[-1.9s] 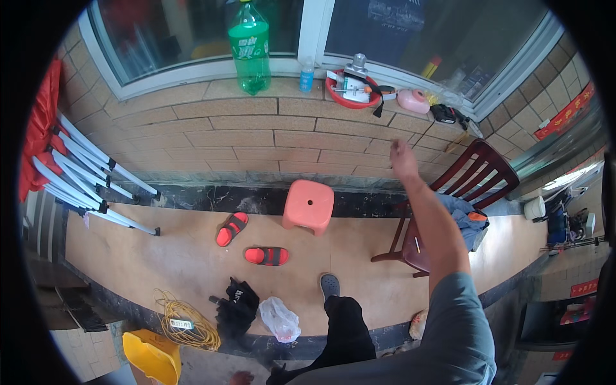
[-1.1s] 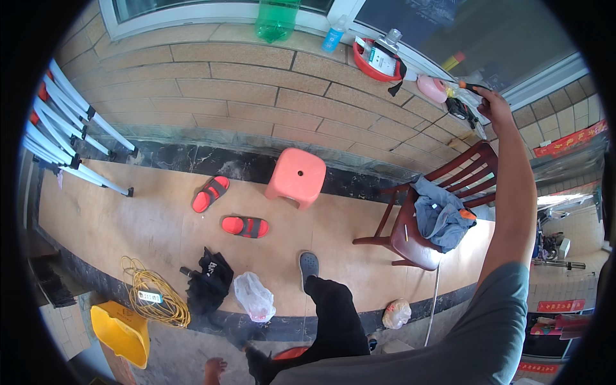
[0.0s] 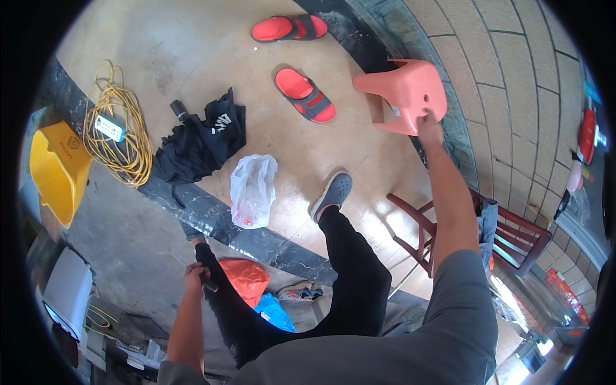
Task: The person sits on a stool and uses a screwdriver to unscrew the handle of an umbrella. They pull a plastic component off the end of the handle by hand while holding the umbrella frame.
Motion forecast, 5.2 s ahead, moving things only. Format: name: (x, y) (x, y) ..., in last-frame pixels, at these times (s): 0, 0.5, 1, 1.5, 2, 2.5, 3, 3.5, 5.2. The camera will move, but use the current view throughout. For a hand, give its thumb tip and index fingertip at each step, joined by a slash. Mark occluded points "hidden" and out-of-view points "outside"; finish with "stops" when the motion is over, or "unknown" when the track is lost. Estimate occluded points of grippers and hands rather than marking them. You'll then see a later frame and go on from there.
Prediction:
black and orange screwdriver: (204, 277) (217, 268) (190, 285) (107, 287) (114, 291) (151, 344) (154, 278) (180, 142) (194, 303)
pink plastic stool: (408, 96) (411, 102) (396, 134) (406, 300) (336, 366) (297, 345) (219, 304) (183, 279) (183, 281)
black folding umbrella: (200, 142) (200, 142) (200, 142) (200, 142) (200, 142) (200, 142) (200, 142) (207, 139) (219, 307)
left hand: (200, 269)/(200, 264) (225, 267)/(225, 263) (194, 283)/(194, 278) (108, 289)/(110, 284) (123, 303)/(125, 292) (161, 348)/(159, 336) (159, 286)/(160, 279) (194, 141)/(188, 133) (192, 309)/(198, 308)
right hand: (418, 118)/(425, 112) (419, 99)/(435, 96) (422, 126)/(427, 124) (438, 338)/(435, 326) outside/(354, 378) (300, 352)/(308, 346) (213, 307)/(228, 304) (174, 281)/(175, 279) (220, 314)/(228, 310)

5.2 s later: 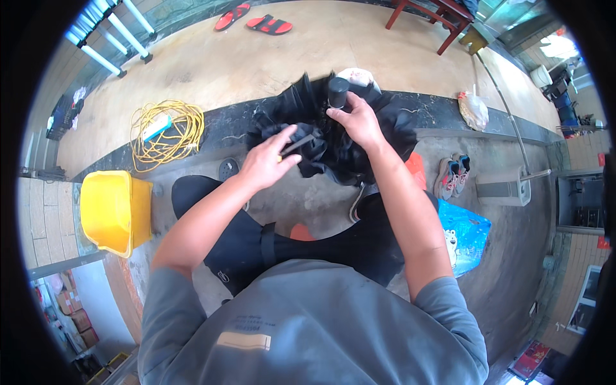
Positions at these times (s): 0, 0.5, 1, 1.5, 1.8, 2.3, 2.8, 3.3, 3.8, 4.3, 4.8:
black and orange screwdriver: (294, 146) (282, 149) (279, 127) (286, 143) (307, 163) (355, 117) (330, 107) (329, 110) (320, 112) stops
black folding umbrella: (332, 130) (288, 105) (283, 94) (278, 75) (266, 67) (270, 60) (275, 69) (282, 75) (277, 77) (284, 85) (284, 85)
left hand: (296, 158)/(293, 125) (293, 123)/(302, 135) (286, 114)/(297, 115) (287, 114)/(298, 109) (275, 98)/(285, 96) (270, 84)/(284, 80) (274, 93)/(282, 91) (275, 94)/(286, 94) (276, 95)/(286, 94) (280, 101)/(288, 102) (282, 103)/(290, 106)
right hand: (329, 112)/(333, 102) (310, 150)/(297, 137) (316, 156)/(314, 134) (299, 174)/(301, 163) (330, 185)/(328, 166) (384, 114)/(379, 102) (360, 105)/(362, 93) (357, 115)/(363, 102) (342, 124)/(351, 107) (338, 134)/(338, 115) (336, 134)/(339, 117)

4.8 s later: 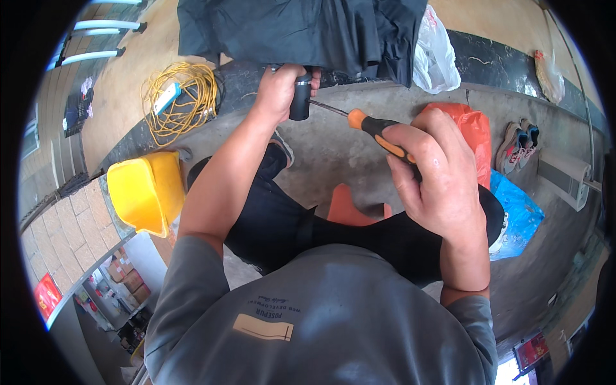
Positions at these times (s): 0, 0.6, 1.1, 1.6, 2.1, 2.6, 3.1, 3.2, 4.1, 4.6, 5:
black and orange screwdriver: (356, 118) (355, 128) (343, 141) (340, 141) (347, 138) (350, 131) (355, 130) (359, 126) (348, 133) (350, 124) (338, 134)
black folding umbrella: (303, 35) (313, 37) (311, 43) (309, 46) (316, 52) (308, 50) (324, 48) (323, 46) (312, 50) (305, 46) (320, 58)
left hand: (302, 67)/(316, 68) (301, 68)/(314, 63) (307, 63)/(310, 70) (307, 67)/(309, 72) (314, 67)/(313, 71) (306, 67)/(308, 75) (313, 65)/(314, 70) (316, 61)/(317, 67) (312, 65)/(310, 71) (304, 61)/(304, 65) (303, 67)/(303, 73)
right hand: (391, 155)/(400, 130) (386, 168)/(391, 143) (369, 180)/(363, 141) (358, 179)/(366, 142) (371, 175)/(377, 157) (371, 157)/(372, 139) (377, 154)/(380, 124) (379, 153)/(391, 123) (370, 164)/(379, 152) (372, 145)/(375, 137) (365, 163)/(364, 133)

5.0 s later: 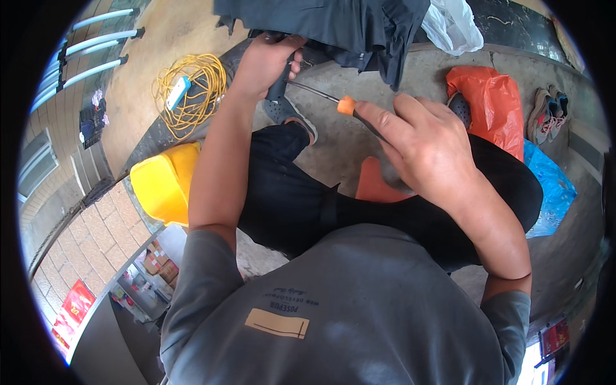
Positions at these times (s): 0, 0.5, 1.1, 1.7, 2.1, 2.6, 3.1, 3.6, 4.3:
black and orange screwdriver: (346, 106) (357, 96) (352, 101) (355, 97) (358, 102) (348, 116) (359, 100) (350, 114) (344, 119)
black folding umbrella: (320, 25) (309, 23) (306, 24) (295, 21) (307, 18) (320, 33) (304, 27) (317, 27) (323, 37)
left hand: (302, 38)/(305, 44) (304, 37)/(304, 45) (299, 38)/(299, 42) (299, 30)/(299, 37) (304, 35)/(305, 42) (306, 53)/(307, 60) (298, 44)/(301, 51) (310, 47)/(309, 52) (304, 61)/(305, 71)
right hand: (382, 137)/(377, 102) (390, 112)/(382, 96) (382, 120)/(373, 107) (386, 113)/(375, 106) (383, 121)/(373, 110) (383, 152)/(369, 114) (394, 105)/(375, 108) (378, 143)/(367, 105) (365, 144)/(361, 122)

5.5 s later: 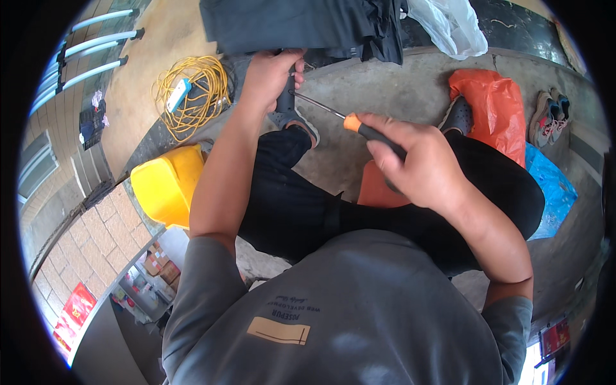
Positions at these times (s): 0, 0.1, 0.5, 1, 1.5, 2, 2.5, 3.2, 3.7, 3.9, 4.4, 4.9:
black and orange screwdriver: (352, 122) (348, 123) (357, 115) (353, 119) (359, 120) (355, 126) (361, 132) (364, 119) (362, 114) (360, 116) (368, 125) (335, 129)
black folding umbrella: (303, 27) (299, 31) (295, 20) (315, 41) (309, 34) (319, 36) (319, 36) (313, 34) (310, 32) (309, 31) (321, 16) (298, 14)
left hand: (302, 51)/(303, 58) (301, 53)/(300, 62) (297, 43)/(298, 51) (305, 55)/(304, 65) (304, 48)/(306, 59) (308, 53)/(310, 63) (312, 56)/(311, 67) (313, 51)/(311, 62) (309, 49)/(309, 55) (309, 53)/(311, 57) (318, 53)/(319, 65) (307, 50)/(306, 66)
right hand: (377, 144)/(368, 118) (378, 152)/(363, 123) (387, 123)/(370, 114) (381, 148)/(366, 119) (391, 132)/(370, 117) (379, 154)/(362, 121) (383, 155)/(366, 123) (386, 137)/(373, 119) (391, 123)/(378, 112) (392, 122)/(372, 119) (392, 150)/(381, 118) (391, 164)/(338, 129)

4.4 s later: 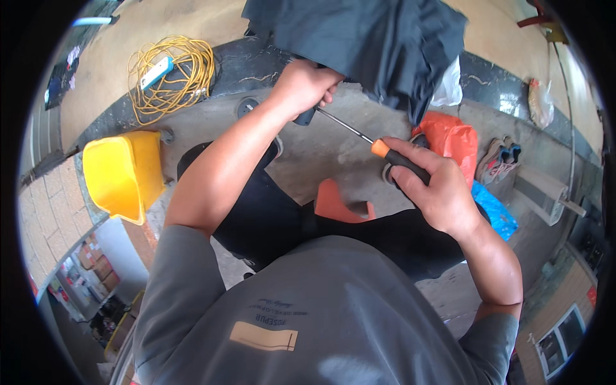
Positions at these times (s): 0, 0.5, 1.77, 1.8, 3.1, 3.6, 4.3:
black and orange screwdriver: (380, 147) (363, 145) (380, 123) (386, 120) (393, 120) (389, 115) (374, 90)
black folding umbrella: (356, 44) (343, 36) (322, 7) (324, 6) outside outside outside
left hand: (341, 74)/(336, 84) (337, 69)/(328, 82) (336, 43)/(334, 54) (338, 41)/(335, 52) (336, 36)/(334, 46) (331, 33)/(329, 42) (327, 26)/(326, 35)
right hand: (399, 170)/(389, 144) (401, 180)/(371, 146) (426, 154)/(410, 104) (430, 151)/(418, 107) (422, 143)/(413, 129) (423, 145)/(423, 102) (419, 123)/(421, 77)

